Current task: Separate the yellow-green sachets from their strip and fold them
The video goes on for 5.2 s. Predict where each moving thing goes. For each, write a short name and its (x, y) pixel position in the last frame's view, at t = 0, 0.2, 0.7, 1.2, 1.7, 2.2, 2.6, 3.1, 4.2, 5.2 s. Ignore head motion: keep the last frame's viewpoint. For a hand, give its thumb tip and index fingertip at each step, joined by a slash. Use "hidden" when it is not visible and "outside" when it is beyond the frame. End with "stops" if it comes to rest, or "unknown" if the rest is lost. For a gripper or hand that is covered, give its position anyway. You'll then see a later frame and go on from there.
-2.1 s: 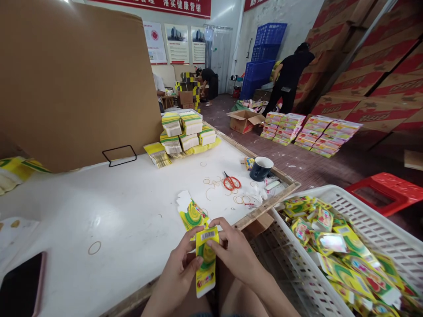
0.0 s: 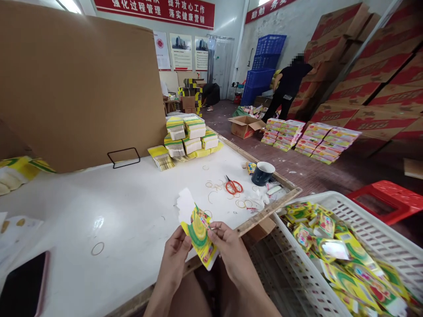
yellow-green sachet: (200, 235) (205, 239) (216, 246) (217, 270) (212, 271) (215, 260) (222, 258) (229, 270) hidden (363, 294)
yellow-green sachet: hidden hidden (201, 214) (201, 214) (201, 214) (201, 214) (201, 214) (201, 214) (198, 217) (202, 236)
left hand: (191, 233)/(196, 222) (201, 238)/(205, 224) (210, 243)/(212, 226) unknown
right hand: (209, 226)/(209, 227) (212, 236)/(211, 235) (219, 244)/(223, 238) (220, 260)/(217, 245) (221, 256)/(217, 246) (220, 246)/(218, 240) (227, 249)/(224, 231) (234, 242)/(223, 238) (225, 216)/(225, 210) (209, 236)/(207, 236)

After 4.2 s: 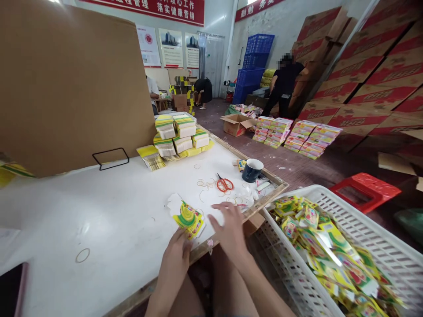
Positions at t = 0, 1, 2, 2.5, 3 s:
yellow-green sachet: (188, 217) (189, 236) (196, 260) (203, 273) (203, 265)
left hand: (191, 239)/(194, 232) (187, 239)/(193, 223) (190, 256)/(186, 229) (199, 264)/(195, 235) (200, 256)/(197, 231)
right hand: (215, 215)/(215, 209) (197, 236)/(196, 236) (204, 248)/(200, 230) (212, 241)/(203, 232) (206, 247)/(203, 234)

